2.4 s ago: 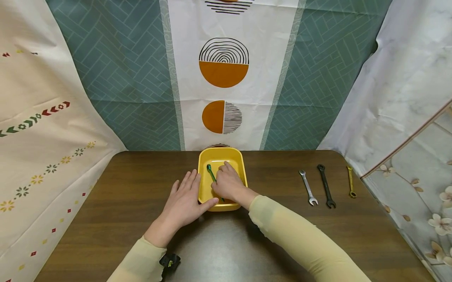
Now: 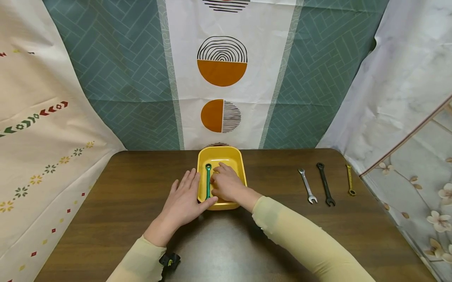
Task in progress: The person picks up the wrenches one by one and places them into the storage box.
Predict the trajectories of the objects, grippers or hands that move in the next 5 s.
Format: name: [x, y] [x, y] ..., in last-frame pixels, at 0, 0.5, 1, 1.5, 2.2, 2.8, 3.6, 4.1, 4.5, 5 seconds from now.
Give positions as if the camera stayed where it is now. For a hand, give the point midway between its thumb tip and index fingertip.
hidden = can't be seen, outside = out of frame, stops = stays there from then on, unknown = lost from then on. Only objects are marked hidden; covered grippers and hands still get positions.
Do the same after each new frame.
right hand: [209, 188] [211, 176] [217, 172] [227, 174] [246, 172] unknown

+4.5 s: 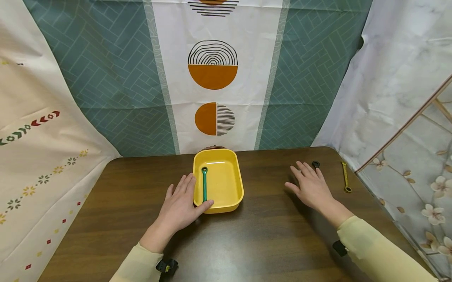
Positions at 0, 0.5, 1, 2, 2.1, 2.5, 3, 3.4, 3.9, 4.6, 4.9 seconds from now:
right hand: [287, 176] [290, 177] [292, 177] [300, 183] [300, 183] [301, 187] [302, 187] [303, 187] [303, 185] [302, 188] [302, 189]

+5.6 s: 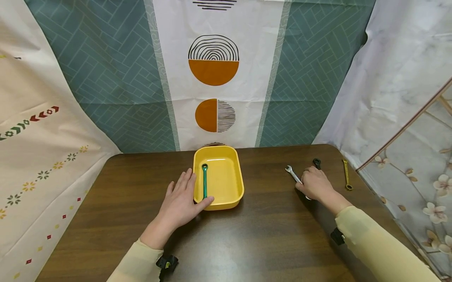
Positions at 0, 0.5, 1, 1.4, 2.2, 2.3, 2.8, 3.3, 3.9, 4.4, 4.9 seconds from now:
silver wrench: [299, 182] [298, 181] [296, 182] [295, 182] [291, 182] [290, 182] [287, 180] [284, 178] [277, 176] [273, 175] [267, 173]
right hand: [301, 188] [300, 187] [298, 187] [296, 187] [292, 187] [291, 186] [288, 184] [285, 183] [279, 181] [274, 179] [270, 177]

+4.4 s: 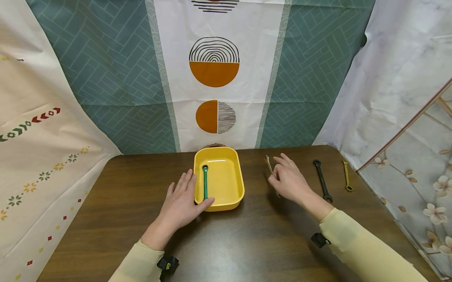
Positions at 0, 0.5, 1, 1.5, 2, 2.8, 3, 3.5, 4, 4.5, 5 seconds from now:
silver wrench: [273, 175] [268, 174] [261, 172] [257, 171] [251, 170] [242, 171] [240, 170] [234, 170] [229, 171] [225, 172] [221, 175]
right hand: [275, 180] [270, 178] [264, 176] [260, 175] [252, 174] [243, 175] [241, 175] [235, 174] [230, 175] [226, 177] [222, 179]

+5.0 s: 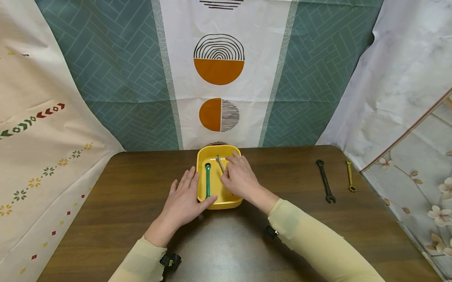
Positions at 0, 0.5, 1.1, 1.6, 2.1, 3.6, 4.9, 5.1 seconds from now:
silver wrench: [225, 174] [222, 175] [220, 176] [219, 177] [218, 179] [217, 180] stops
right hand: [225, 178] [223, 179] [221, 180] [219, 179] [217, 179] [216, 181] stops

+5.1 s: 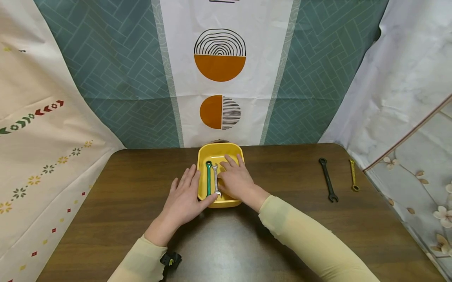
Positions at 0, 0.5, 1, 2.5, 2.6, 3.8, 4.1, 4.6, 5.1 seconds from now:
right hand: [215, 182] [215, 182] [214, 175] [232, 169] [234, 168] [271, 168] unknown

